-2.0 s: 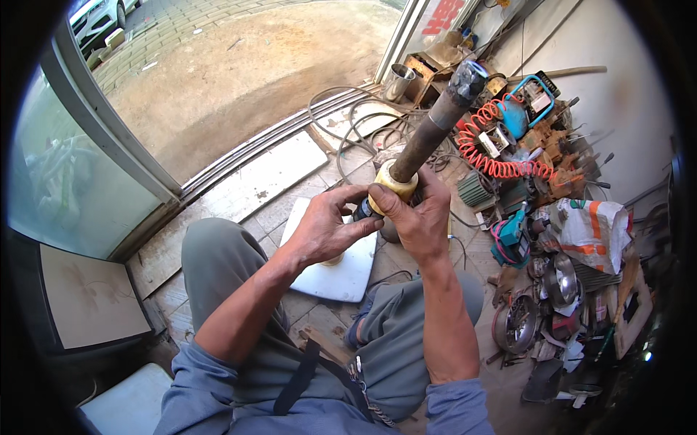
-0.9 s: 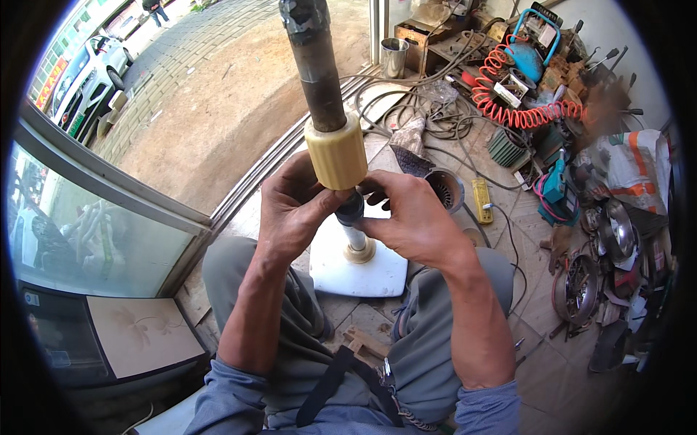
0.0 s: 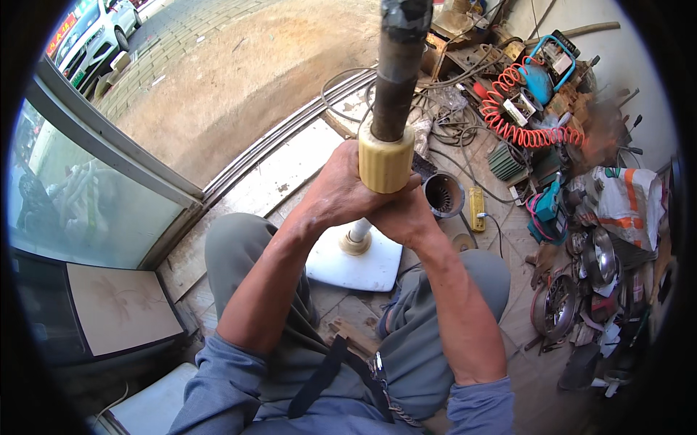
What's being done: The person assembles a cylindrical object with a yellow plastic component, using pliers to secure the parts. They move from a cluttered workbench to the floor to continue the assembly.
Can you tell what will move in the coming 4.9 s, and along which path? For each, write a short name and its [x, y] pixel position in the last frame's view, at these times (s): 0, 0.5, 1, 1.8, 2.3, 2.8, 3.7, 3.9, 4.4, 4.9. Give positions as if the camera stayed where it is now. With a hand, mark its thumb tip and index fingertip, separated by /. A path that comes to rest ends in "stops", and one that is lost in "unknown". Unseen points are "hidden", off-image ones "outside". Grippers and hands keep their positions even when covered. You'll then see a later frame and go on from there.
yellow ribbed plastic collar: [386, 159] [381, 173] [340, 189] [353, 166] [347, 156] [347, 160] [388, 174] [391, 173] [382, 175] [384, 170]
left hand: [416, 186]/[402, 163] [409, 191]/[402, 171] [390, 191]/[395, 187] [399, 180]/[406, 170] [391, 175]/[385, 181] [388, 176]/[379, 188] [413, 191]/[401, 188] [414, 190]/[403, 187] [409, 191]/[397, 188] [406, 194]/[403, 178]
right hand: [350, 198]/[354, 170] [341, 206]/[351, 175] [324, 211]/[328, 200] [369, 218]/[369, 205] [429, 202]/[441, 197] [437, 189]/[442, 180] [393, 5]/[393, 35] [401, 14]/[400, 30] [421, 302]/[421, 283] [368, 191]/[397, 143]

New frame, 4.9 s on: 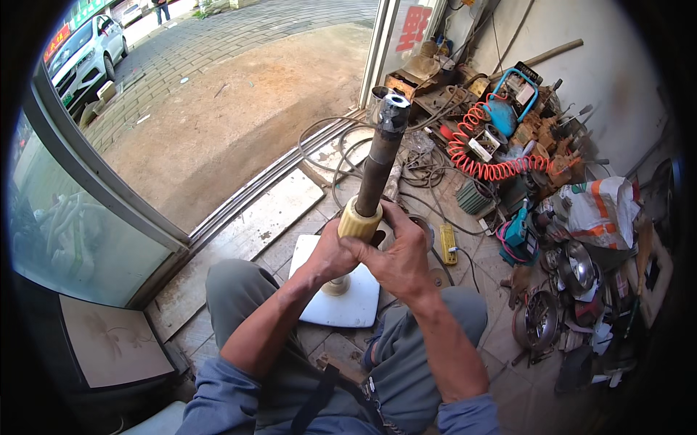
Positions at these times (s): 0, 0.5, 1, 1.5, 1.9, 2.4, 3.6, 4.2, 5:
metal fan stand pole with white base: [350, 250] [358, 236] [357, 239] [354, 246] [355, 247] [334, 241] [356, 244] [355, 249] [353, 251]
yellow ribbed plastic collar: [359, 222] [377, 183] [373, 188] [371, 191] [365, 194] [307, 190] [337, 190] [366, 169] [367, 188]
claw hammer: hidden hidden hidden hidden hidden hidden [433, 368] [520, 313] [414, 266]
left hand: [379, 240]/[376, 226] [379, 257]/[377, 235] [360, 250]/[365, 224] [350, 224]/[355, 203] [360, 242]/[365, 225] [329, 207]/[327, 212] [355, 217]/[356, 215] [381, 216]/[385, 199] [373, 231]/[375, 212]
right hand: [347, 241]/[369, 200] [361, 197]/[379, 165] [359, 203]/[375, 172] [356, 204]/[371, 173] [350, 208]/[363, 179] [413, 328]/[437, 315] [415, 386]/[420, 380] [511, 338]/[523, 333] [424, 295]/[439, 282]

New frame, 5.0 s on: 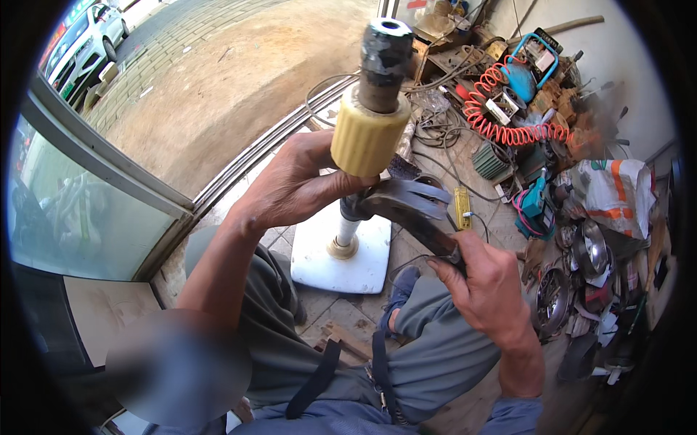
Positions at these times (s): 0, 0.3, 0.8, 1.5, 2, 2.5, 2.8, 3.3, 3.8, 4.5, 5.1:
yellow ribbed plastic collar: [368, 133] [365, 136] [366, 141] [359, 147] [364, 140] [366, 142] [371, 135] [378, 133] [410, 114] [395, 111] [383, 119]
claw hammer: [425, 228] [421, 230] [420, 233] [444, 199] [428, 193] [424, 205] [407, 235] [405, 231] [396, 230] [393, 230] [390, 234]
left hand: [375, 183]/[378, 162] [371, 184]/[374, 167] [365, 189]/[372, 162] [366, 192]/[372, 170] [363, 197]/[367, 163] [363, 197]/[365, 165] [366, 189]/[370, 161] [364, 174]/[369, 155] [390, 170]/[404, 134] [383, 162]/[393, 136] [376, 165]/[388, 138]
right hand: [435, 263]/[454, 249] [431, 265]/[453, 253] [427, 265]/[449, 255] [451, 237]/[471, 231] [434, 225]/[454, 218] [437, 239]/[457, 230] [423, 268]/[445, 259] [411, 264]/[433, 254] [409, 262]/[431, 251] [408, 264]/[430, 254] [409, 267]/[430, 260]

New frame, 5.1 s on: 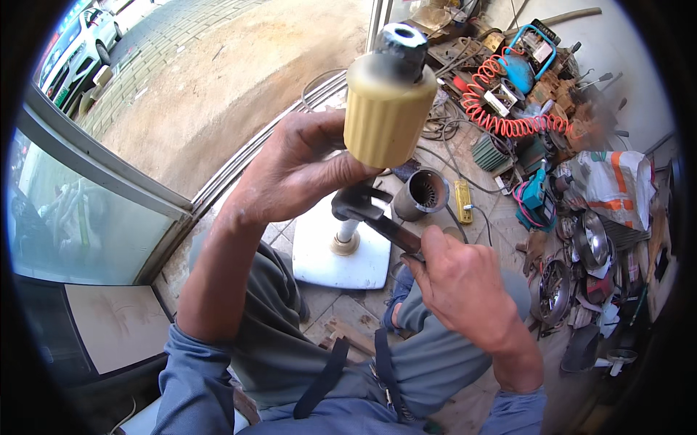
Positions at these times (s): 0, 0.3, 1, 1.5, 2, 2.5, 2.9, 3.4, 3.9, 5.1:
yellow ribbed plastic collar: [388, 114] [383, 115] [384, 127] [406, 117] [410, 112] [408, 112] [396, 114] [399, 114] [392, 130] [378, 136]
claw hammer: [394, 232] [452, 216] [429, 210] [409, 232] [405, 226] [398, 233] [453, 214] [439, 204] [413, 198] [425, 203]
left hand: [382, 163]/[393, 134] [378, 172]/[389, 140] [379, 180]/[391, 143] [396, 172]/[400, 136] [395, 169]/[400, 134] [395, 171]/[397, 138] [389, 173]/[394, 137] [389, 171]/[393, 138] [381, 186]/[387, 144] [376, 188]/[384, 148]
right hand: [414, 265]/[435, 257] [455, 257]/[476, 255] [439, 241]/[460, 234] [406, 265]/[429, 260] [404, 258]/[425, 252] [407, 266]/[429, 260] [443, 257]/[465, 254] [436, 238]/[455, 232] [422, 219]/[440, 210] [436, 230]/[454, 222]

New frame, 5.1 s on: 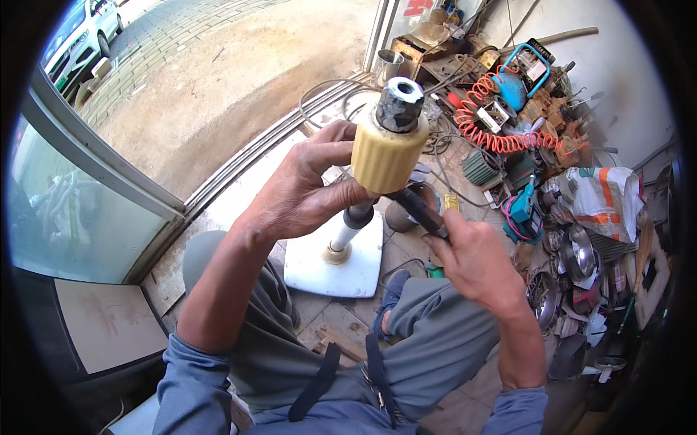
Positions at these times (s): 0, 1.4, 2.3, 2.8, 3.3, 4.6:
yellow ribbed plastic collar: [388, 150] [355, 137] [369, 151] [384, 145] [421, 141] [455, 135]
claw hammer: [423, 213] [414, 221] [434, 228] [417, 249] [407, 244] [405, 235]
left hand: [385, 197]/[392, 161] [403, 162]/[382, 157] [414, 181]/[393, 174] [405, 189]/[394, 174] [407, 199]/[407, 195] [423, 188]/[422, 197]
right hand: [432, 239]/[450, 232] [424, 252]/[440, 249] [433, 260]/[452, 257] [417, 279]/[439, 273] [409, 270]/[431, 263] [412, 266]/[436, 263]

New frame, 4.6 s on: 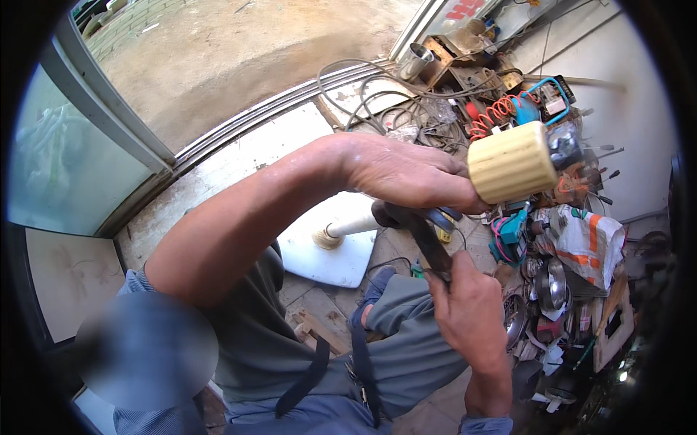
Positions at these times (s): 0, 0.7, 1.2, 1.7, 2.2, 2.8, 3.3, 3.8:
metal fan stand pole with white base: [386, 213] [399, 206] [407, 213] [408, 199] [413, 200] [409, 199] [409, 199] [400, 220]
yellow ribbed plastic collar: [512, 163] [477, 177] [473, 175] [478, 178] [485, 185] [477, 183] [477, 182] [463, 167]
claw hammer: [429, 245] [472, 240] [467, 234] [464, 231] [469, 235] [463, 229] [470, 228] [473, 221]
left hand: [476, 209]/[458, 212] [452, 220]/[463, 188] [430, 222]/[444, 182] [427, 219]/[450, 183] [430, 224]/[451, 187] [431, 218]/[451, 178] [429, 218]/[444, 179] [422, 217]/[435, 174]
right hand: [430, 277]/[455, 277] [462, 269]/[474, 272] [454, 251]/[470, 247] [450, 243]/[467, 234] [451, 243]/[466, 232] [455, 235]/[468, 221] [454, 237]/[462, 217] [460, 250]/[477, 243]

